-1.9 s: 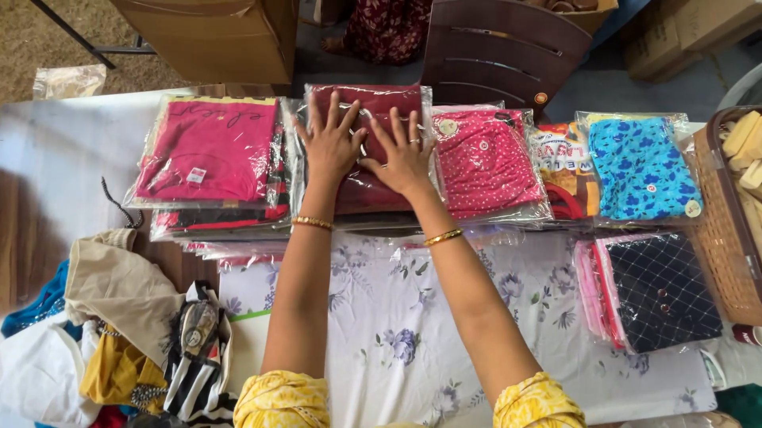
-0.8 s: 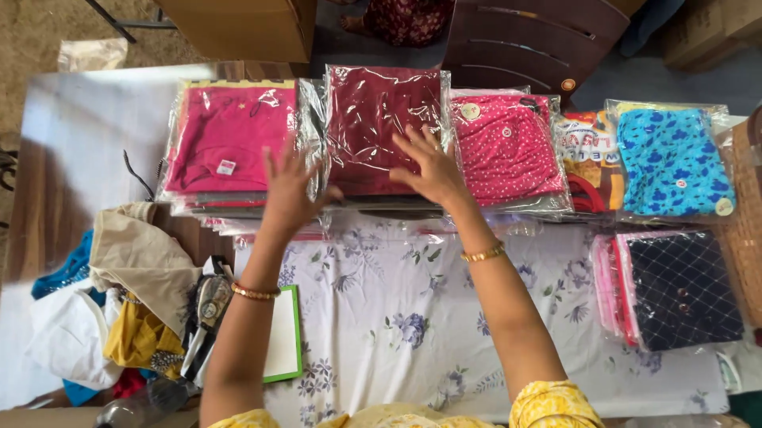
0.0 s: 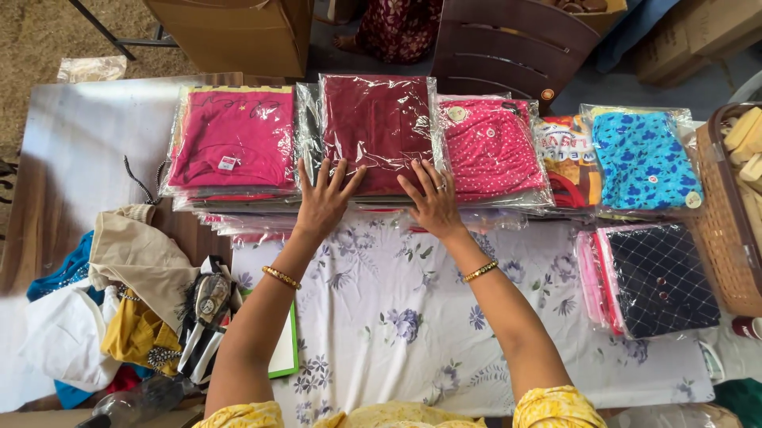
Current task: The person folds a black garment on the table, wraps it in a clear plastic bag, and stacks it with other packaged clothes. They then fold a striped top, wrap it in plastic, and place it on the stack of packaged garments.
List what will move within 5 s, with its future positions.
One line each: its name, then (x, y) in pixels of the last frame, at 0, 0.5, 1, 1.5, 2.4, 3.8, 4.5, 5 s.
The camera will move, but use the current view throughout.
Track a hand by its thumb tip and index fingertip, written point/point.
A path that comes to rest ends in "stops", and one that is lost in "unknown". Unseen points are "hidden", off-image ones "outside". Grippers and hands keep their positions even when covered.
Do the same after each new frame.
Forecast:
maroon garment in plastic bag: (377, 134) (386, 119) (386, 119) (386, 119) (386, 119) (386, 119) (382, 76) (388, 91)
olive green garment in plastic bag: hidden hidden hidden hidden hidden (410, 181) (394, 163) (391, 181)
left hand: (340, 195)/(364, 166) (354, 224)/(348, 197) (325, 210)/(313, 206) (329, 210)/(329, 207) (335, 188)/(338, 191) (401, 188)/(421, 147) (365, 120)/(387, 105) (369, 135)/(390, 123)
right hand: (408, 206)/(399, 175) (437, 207)/(448, 197) (434, 207)/(448, 199) (429, 211)/(434, 206) (425, 186)/(413, 193) (393, 188)/(403, 186) (392, 172)/(401, 171) (393, 197)/(397, 202)

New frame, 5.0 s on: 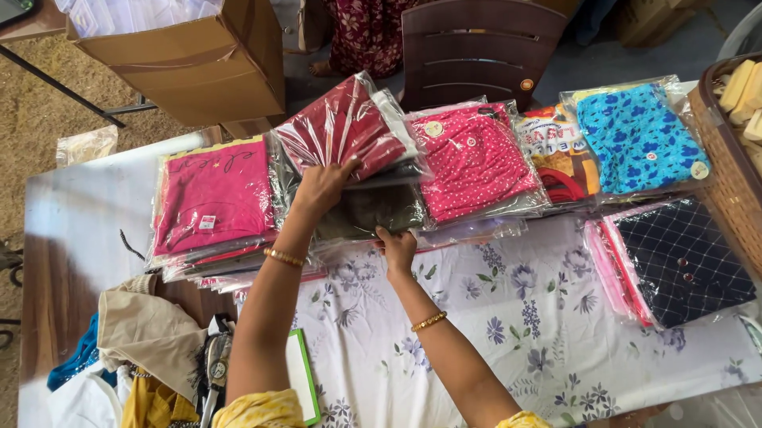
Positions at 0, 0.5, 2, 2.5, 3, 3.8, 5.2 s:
maroon garment in plastic bag: (341, 131) (344, 167) (349, 184) (383, 239) (393, 230) stops
navy blue garment in plastic bag: hidden (327, 113) (332, 34) (366, 176) (364, 170) (368, 166) (350, 171)
olive green garment in plastic bag: (371, 212) hidden hidden hidden hidden hidden (499, 352)
left hand: (337, 174)/(355, 158) (342, 223)/(365, 199) (350, 241)/(366, 216) (354, 254)/(367, 225) (387, 253)/(390, 189) (378, 237)/(394, 192) (438, 267)/(437, 241)
right hand: (377, 227)/(382, 230) (397, 222)/(397, 221) (367, 35)/(377, 11) (398, 153)/(411, 130) (430, 184)/(443, 161) (416, 228)/(425, 227) (514, 272)/(518, 246)

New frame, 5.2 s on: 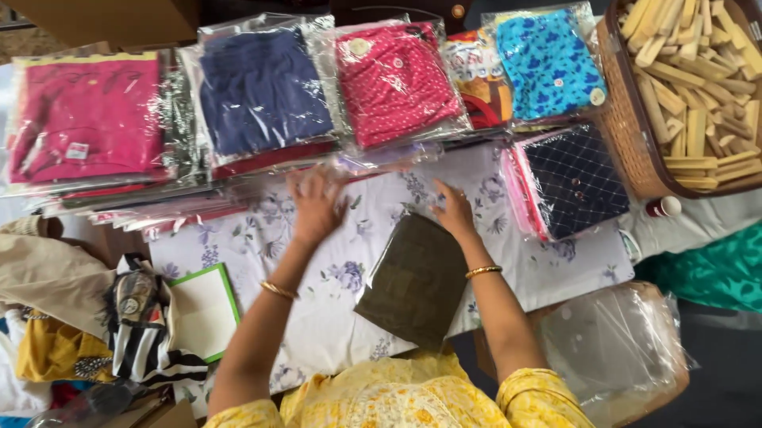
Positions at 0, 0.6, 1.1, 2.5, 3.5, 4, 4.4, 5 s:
olive green garment in plastic bag: (413, 281) (428, 277) (452, 253) (370, 238) (264, 98) (275, 113) (281, 106) (271, 103)
left hand: (350, 199)/(346, 171) (416, 199)/(407, 200) (400, 203)/(389, 191) (302, 194)/(284, 186) (269, 94)/(240, 60) (267, 71)/(236, 28) (242, 77)/(202, 56) (217, 116)/(183, 92)
right hand: (432, 206)/(435, 180) (484, 237)/(485, 244) (521, 221)/(526, 218) (412, 186)/(418, 152) (298, 39)/(323, 25) (306, 65)/(329, 45) (328, 149)/(366, 112) (326, 104)/(342, 69)

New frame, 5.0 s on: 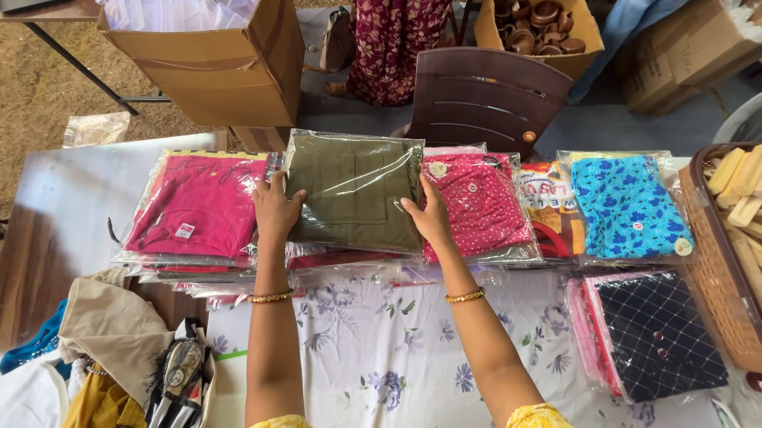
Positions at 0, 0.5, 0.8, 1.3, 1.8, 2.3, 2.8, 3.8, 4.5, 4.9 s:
olive green garment in plastic bag: (354, 191) (348, 193) (343, 192) (350, 227) stops
black and white striped top: (182, 378) (182, 378) (182, 378) (182, 378) (182, 378) (182, 378) (182, 378) (183, 373) (442, 356) (439, 354)
left hand: (303, 195)/(281, 171) (343, 199)/(325, 166) (343, 198)/(324, 168) (334, 334)/(317, 308) outside outside outside (202, 399)/(191, 398) outside outside/(468, 417)
right hand: (402, 200)/(422, 173) (362, 210)/(376, 166) (358, 211)/(368, 171) (472, 283)/(476, 268) (498, 249)/(525, 240) (499, 346)/(511, 322) (505, 383)/(509, 359) (488, 414)/(486, 392) (491, 399)/(486, 378) (493, 374)/(503, 346)

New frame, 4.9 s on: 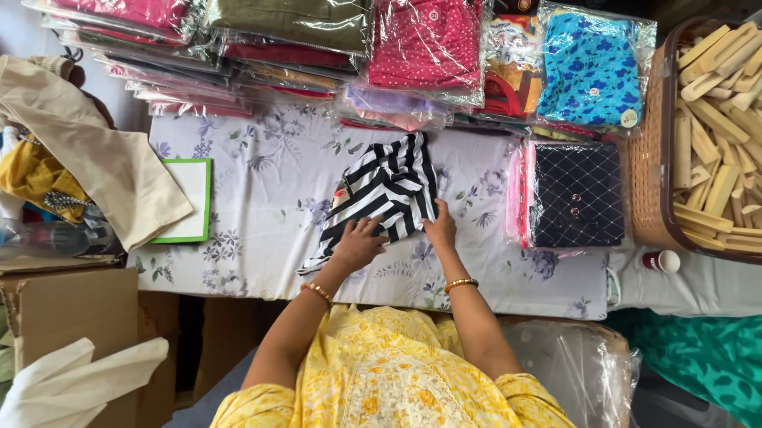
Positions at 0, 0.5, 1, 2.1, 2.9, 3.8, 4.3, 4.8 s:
black and white striped top: (381, 199) (373, 195) (391, 210) (387, 198) (382, 196) stops
left hand: (385, 252)/(387, 240) (324, 230)/(294, 214) (312, 242)/(312, 229) (308, 244)/(310, 232) (303, 226)/(303, 221) (302, 240)/(287, 224) (320, 252)/(327, 246) (338, 240)/(344, 235)
right hand: (423, 219)/(439, 197) (436, 229)/(446, 212) (494, 214)/(492, 204) (468, 254)/(467, 248) (452, 244)/(457, 239) (459, 236)/(467, 241) (443, 247)/(444, 240) (436, 243)/(437, 230)

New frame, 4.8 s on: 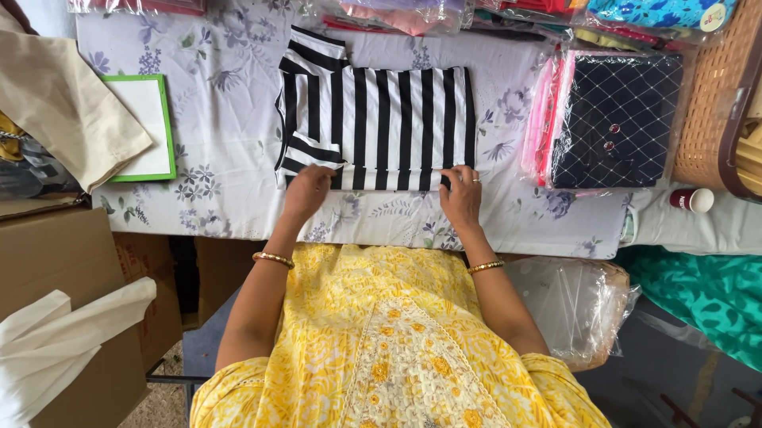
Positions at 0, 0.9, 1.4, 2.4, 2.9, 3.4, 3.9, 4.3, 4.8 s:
black and white striped top: (375, 126) (386, 129) (381, 146) (382, 141) (386, 136) (386, 141) (387, 142) (380, 145) (341, 131)
left hand: (326, 180)/(333, 174) (314, 52)/(299, 26) (293, 107)/(304, 99) (302, 92)/(314, 77) (316, 117)/(331, 111) (337, 136)/(339, 123) (393, 163)/(404, 157) (454, 224)/(464, 193) (377, 205)/(364, 167)
right hand: (440, 186)/(442, 171) (458, 82)/(456, 56) (469, 119)/(466, 115) (467, 116)/(469, 94) (472, 132)/(468, 127) (468, 135)/(466, 129) (471, 128)/(492, 110) (467, 126)/(475, 117) (391, 92)/(385, 85)

